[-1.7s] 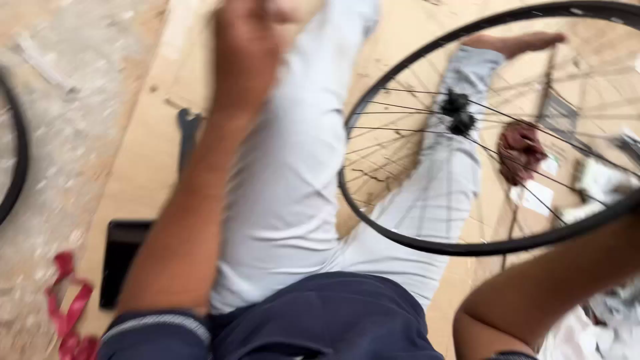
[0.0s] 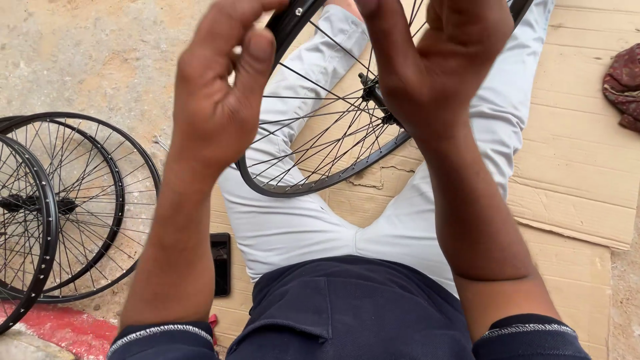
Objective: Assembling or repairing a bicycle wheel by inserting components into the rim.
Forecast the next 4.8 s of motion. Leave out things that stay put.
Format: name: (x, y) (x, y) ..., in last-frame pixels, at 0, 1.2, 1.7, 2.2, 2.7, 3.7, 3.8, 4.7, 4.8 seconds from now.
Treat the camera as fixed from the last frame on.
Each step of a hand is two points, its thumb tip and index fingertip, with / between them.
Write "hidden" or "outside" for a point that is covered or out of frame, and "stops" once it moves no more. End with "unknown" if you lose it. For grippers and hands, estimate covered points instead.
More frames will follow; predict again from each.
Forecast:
black spoked bicycle wheel: (382, 92) (395, 80) (390, 70) (396, 66) (389, 59) (399, 66) (407, 75) (422, 88) (426, 93)
round metal spoke wrench: hidden (301, 74) (317, 82) (367, 50) (331, 57) (325, 77) (325, 81) (329, 60) (331, 74)
left hand: (266, 34)/(284, 30) (272, 97)/(280, 62) (291, 98)/(298, 60) (337, 88)/(333, 41) (294, 110)/(311, 39) (286, 109)/(306, 45) (286, 113)/(309, 51) (283, 100)/(306, 52) (285, 101)/(307, 53)

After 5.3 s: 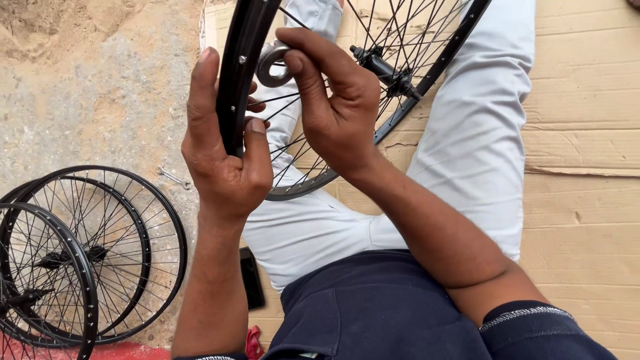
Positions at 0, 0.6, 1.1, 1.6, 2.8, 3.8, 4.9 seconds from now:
black spoked bicycle wheel: (378, 66) (375, 57) (381, 56) (370, 61) (388, 54) (376, 59) (360, 60)
round metal spoke wrench: (275, 66) (281, 83) (260, 87) (259, 96) (277, 84) (247, 98) (238, 98)
left hand: (240, 114)/(217, 61) (259, 136)/(232, 86) (249, 131)/(223, 81) (246, 139)/(222, 86) (258, 135)/(245, 82) (250, 139)/(220, 96) (237, 131)/(205, 89)
right hand: (291, 60)/(285, 31) (293, 87)/(283, 66) (253, 93)/(253, 56) (270, 109)/(262, 71) (274, 112)/(268, 68) (253, 95)/(242, 78) (232, 103)/(220, 56)

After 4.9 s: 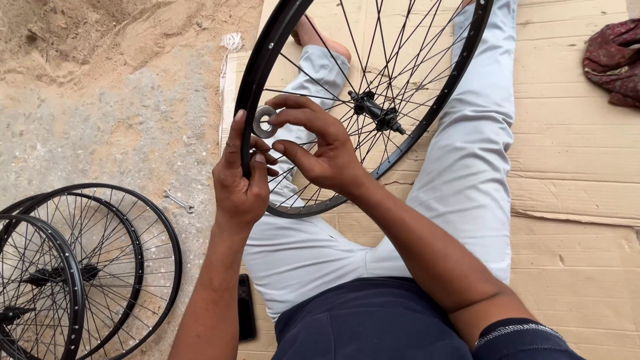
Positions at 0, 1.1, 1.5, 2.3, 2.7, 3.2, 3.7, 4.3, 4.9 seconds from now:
black spoked bicycle wheel: (370, 98) (375, 94) (379, 90) (375, 91) (381, 92) (375, 81) (364, 88) (353, 95) (361, 95)
round metal spoke wrench: (265, 122) (282, 122) (318, 85) (288, 124) (302, 149) (316, 173) (313, 158) (308, 138) (282, 143)
left hand: (259, 150)/(240, 112) (260, 157)/(252, 112) (278, 149)/(266, 121) (273, 145)/(271, 116) (275, 146)/(274, 116) (309, 92)/(301, 67) unknown
right hand: (261, 125)/(256, 86) (274, 130)/(268, 102) (318, 107)/(325, 87) (287, 137)/(282, 117) (288, 130)/(284, 117) (321, 199)/(318, 194) (323, 204)/(320, 194) (303, 160)/(299, 117) (281, 141)/(271, 130)

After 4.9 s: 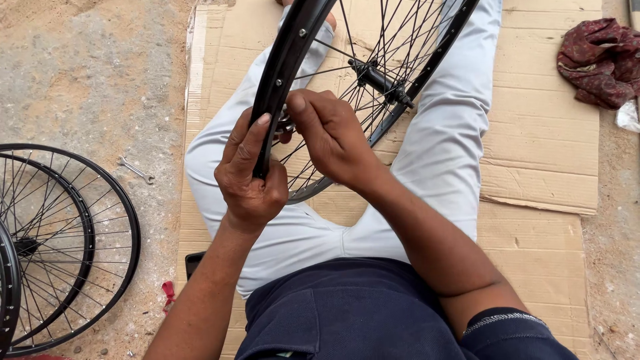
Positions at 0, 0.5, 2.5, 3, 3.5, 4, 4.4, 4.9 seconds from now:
black spoked bicycle wheel: (376, 76) (387, 74) hidden (415, 74) (406, 76) (420, 85) (417, 84) (426, 84)
round metal spoke wrench: (285, 121) (297, 112) (271, 99) (302, 98) (292, 104) (301, 103) (297, 98) (296, 106)
left hand: (266, 158)/(265, 117) (270, 151)/(273, 104) unknown
right hand: (287, 118)/(274, 104) (292, 131)/(303, 101) (270, 129)/(270, 98) (295, 107)/(291, 74) (292, 135)/(301, 84) (310, 127)/(310, 109) (295, 127)/(300, 82) (292, 123)/(296, 75)

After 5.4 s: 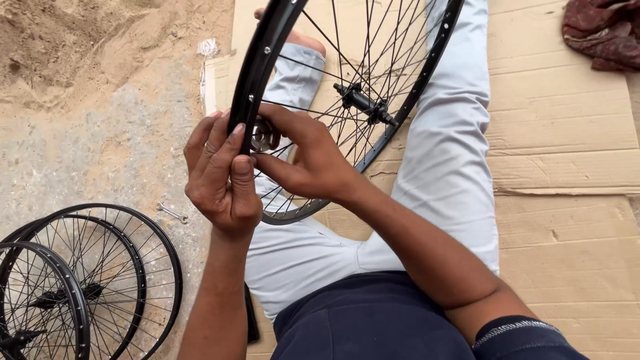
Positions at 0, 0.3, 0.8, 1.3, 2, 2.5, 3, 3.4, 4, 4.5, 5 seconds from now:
black spoked bicycle wheel: (357, 92) (350, 83) (341, 89) (342, 92) (347, 89) (348, 91) (352, 87) (350, 89) (338, 76) (326, 93) (331, 81)
round metal spoke wrench: (262, 135) (291, 104) (253, 138) (259, 139) (253, 130) (258, 133) (263, 127) (264, 131) (301, 111) (248, 133) (259, 126)
left hand: (244, 154)/(243, 127) (265, 162)/(235, 128) (253, 167)/(230, 126) (245, 163)/(226, 121) (242, 164)/(226, 119) (246, 162)/(232, 118) (250, 163)/(237, 117) (249, 166)/(236, 119) (278, 166)/(243, 127) (247, 166)/(222, 118) (246, 165)/(224, 116)
right hand: (254, 156)/(252, 129) (290, 130)/(290, 110) (270, 142)/(259, 124) (253, 145)/(249, 114) (259, 153)/(250, 116) (262, 141)/(251, 110) (272, 147)/(267, 117) (265, 142)/(260, 106) (300, 131)/(302, 106) (255, 131)/(245, 116) (248, 138)/(245, 112)

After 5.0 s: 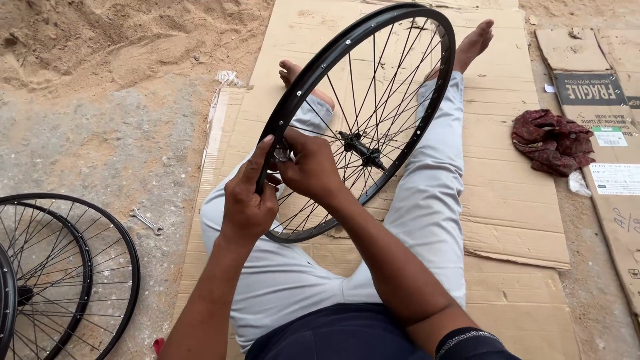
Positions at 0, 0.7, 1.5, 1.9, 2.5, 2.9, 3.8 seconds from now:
black spoked bicycle wheel: (358, 132) (360, 134) (369, 131) (367, 139) (374, 135) (359, 128) (363, 132)
round metal spoke wrench: (283, 153) (275, 148) (288, 153) (289, 162) (307, 152) (301, 159) (292, 164)
left hand: (265, 182)/(268, 136) (260, 180)/(264, 137) (264, 183)/(269, 142) (267, 186)/(274, 143) (278, 180)/(286, 135) (292, 183)/(284, 143) (278, 187)/(273, 149)
right hand: (271, 160)/(274, 139) (274, 167)/(272, 142) (278, 167)/(281, 140) (276, 164)/(274, 138) (304, 164)/(307, 148) (311, 161)/(308, 148) (293, 178)/(294, 156)

